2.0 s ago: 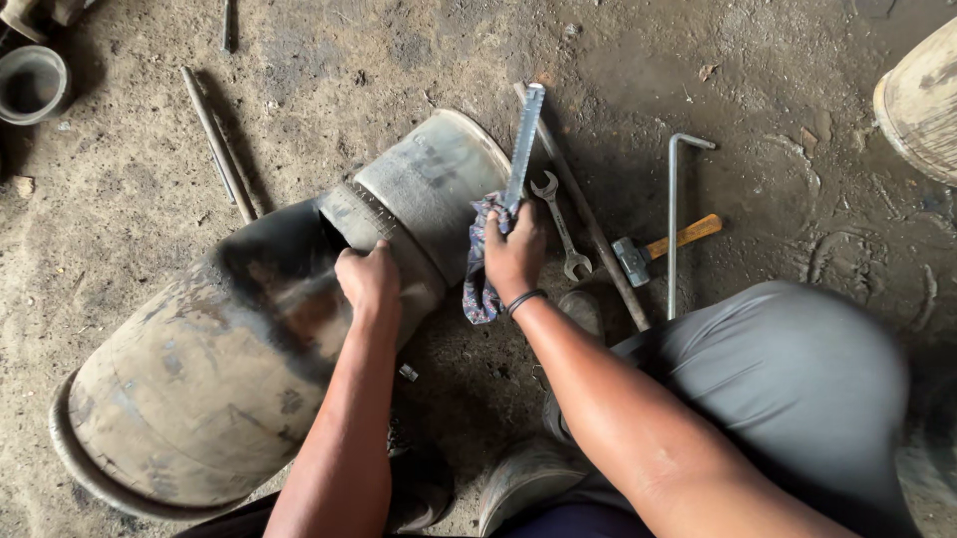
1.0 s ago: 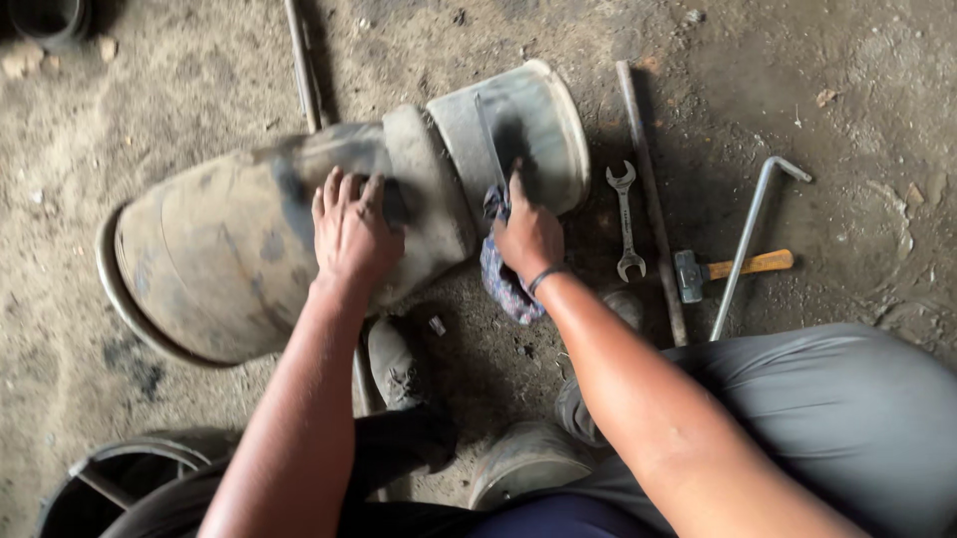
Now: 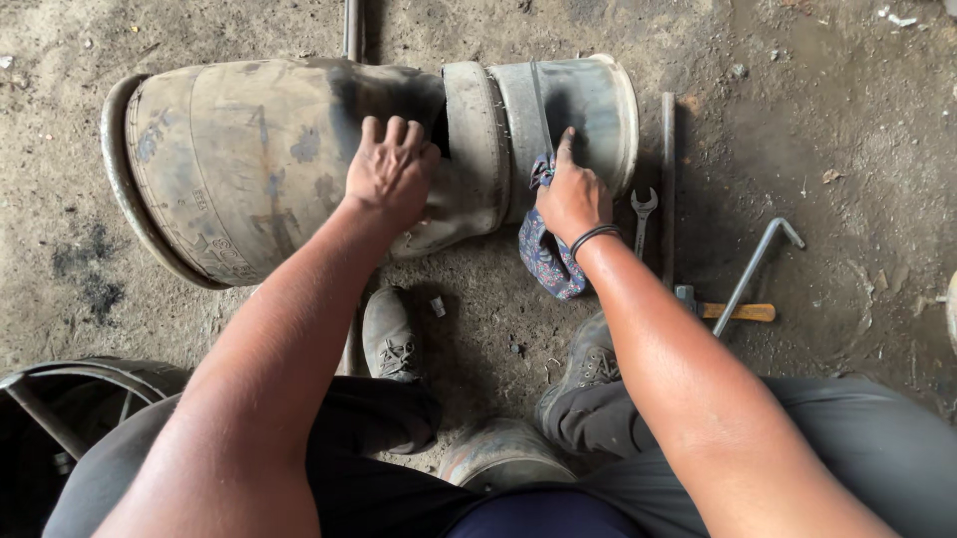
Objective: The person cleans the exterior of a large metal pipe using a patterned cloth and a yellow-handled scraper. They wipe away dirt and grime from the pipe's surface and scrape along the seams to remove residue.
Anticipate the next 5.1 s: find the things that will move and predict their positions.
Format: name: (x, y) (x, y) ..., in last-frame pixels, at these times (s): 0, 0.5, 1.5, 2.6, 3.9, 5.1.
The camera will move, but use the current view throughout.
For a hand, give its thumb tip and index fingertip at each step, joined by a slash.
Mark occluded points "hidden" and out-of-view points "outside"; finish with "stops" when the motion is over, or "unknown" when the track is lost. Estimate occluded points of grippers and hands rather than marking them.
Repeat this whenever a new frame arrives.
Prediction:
large dusty rubber and metal pipe: (366, 164) (367, 161) (358, 170) (346, 165) (356, 167) (358, 171)
long flat metal blade: (540, 111) (544, 107) (459, 172) (440, 141) (471, 184) (468, 209)
blue patterned cloth: (547, 251) (547, 247) (517, 321) (463, 278) (496, 332) (500, 341)
left hand: (418, 187)/(426, 144) (427, 190)/(439, 147) (433, 179)/(431, 165) (421, 176)/(419, 166) (435, 187)/(426, 170) (438, 186)/(423, 180)
right hand: (547, 186)/(577, 124) (551, 181)/(582, 121) (490, 227)/(497, 218) (465, 203)/(465, 201) (500, 247)/(505, 237) (489, 261)/(499, 246)

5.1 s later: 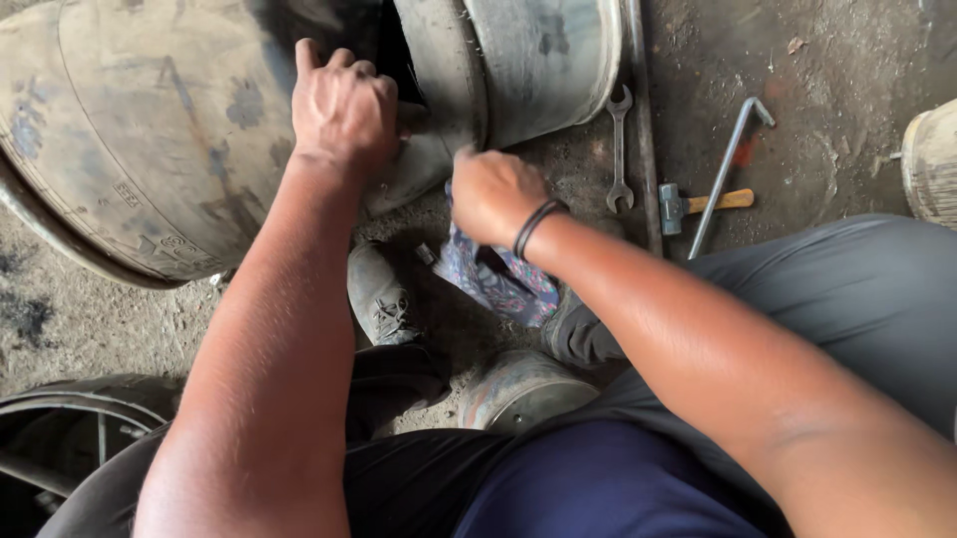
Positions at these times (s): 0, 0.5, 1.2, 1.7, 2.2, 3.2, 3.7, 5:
large dusty rubber and metal pipe: (299, 105) (301, 105) (315, 101) (309, 110) (308, 101) (305, 83) (312, 70) (342, 108)
long flat metal blade: (438, 134) (438, 119) (443, 117) (436, 121) (611, 85) (649, 89) (637, 64) (649, 42)
blue patterned cloth: (496, 273) (477, 254) (500, 273) (472, 264) (582, 262) (553, 190) (550, 174) (563, 183)
left hand: (399, 111)/(379, 108) (400, 112)/(375, 100) (402, 108)/(380, 101) (400, 103)/(375, 75) unknown
right hand: (471, 191)/(478, 173) (483, 188)/(484, 174) (480, 181)/(481, 180) (473, 192)/(472, 180) (587, 173)/(605, 157) (600, 131)/(603, 128) (589, 112)/(585, 110) (605, 99)/(612, 107)

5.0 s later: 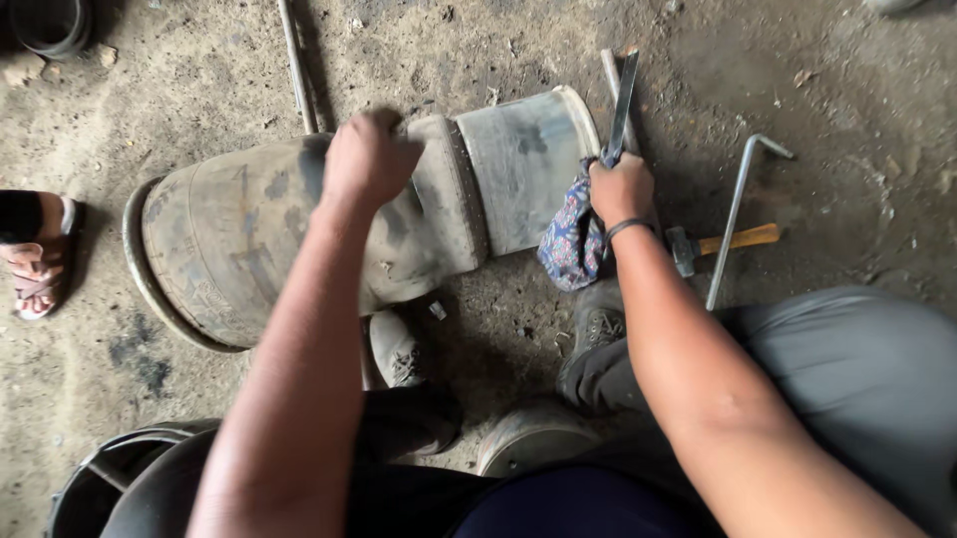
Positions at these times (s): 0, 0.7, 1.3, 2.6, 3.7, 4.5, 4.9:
large dusty rubber and metal pipe: (359, 221) (354, 221) (353, 224) (345, 228) (335, 227) stops
long flat metal blade: (622, 105) (608, 83) (609, 71) (418, 193) (405, 171) (439, 202) (427, 193)
blue patterned cloth: (573, 239) (580, 230) (582, 218) (506, 313) (464, 274) (519, 329) (497, 305)
left hand: (417, 147)/(403, 130) (398, 281)/(394, 188) (400, 271)/(392, 180) (394, 223)/(393, 202) (393, 219)/(389, 204) (399, 222)/(395, 207) (407, 227)/(395, 206)
right hand: (594, 160)/(605, 164) (590, 145)/(606, 146) (590, 135)/(604, 137) (460, 232)/(467, 226) (445, 211)/(452, 210) (477, 249)/(485, 248) (471, 243)/(477, 239)

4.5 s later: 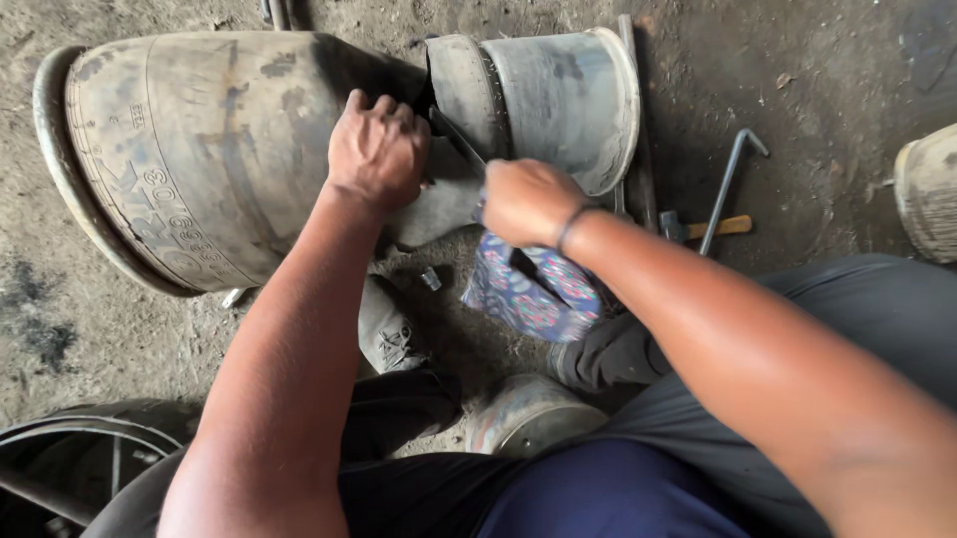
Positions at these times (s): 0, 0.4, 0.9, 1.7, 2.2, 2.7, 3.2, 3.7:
long flat metal blade: (461, 139) (449, 126) (428, 105) (458, 125) (431, 102) (421, 93) (431, 98) (433, 123)
blue patterned cloth: (529, 290) (507, 263) (471, 240) (511, 279) (466, 242) (455, 227) (479, 257) (482, 288)
left hand: (411, 153)/(405, 135) (418, 160)/(405, 134) (414, 148)/(404, 136) (427, 155)/(408, 134) (415, 143)/(403, 133) (406, 140)/(398, 136) (405, 131)/(398, 135) (395, 126)/(387, 121)
right hand: (497, 200)/(501, 200) (491, 191)/(493, 189) (472, 176)/(474, 173) (486, 184)/(497, 180) (469, 157)/(468, 153) (452, 150)/(444, 137) (457, 147)/(453, 135) (463, 179)/(459, 180)

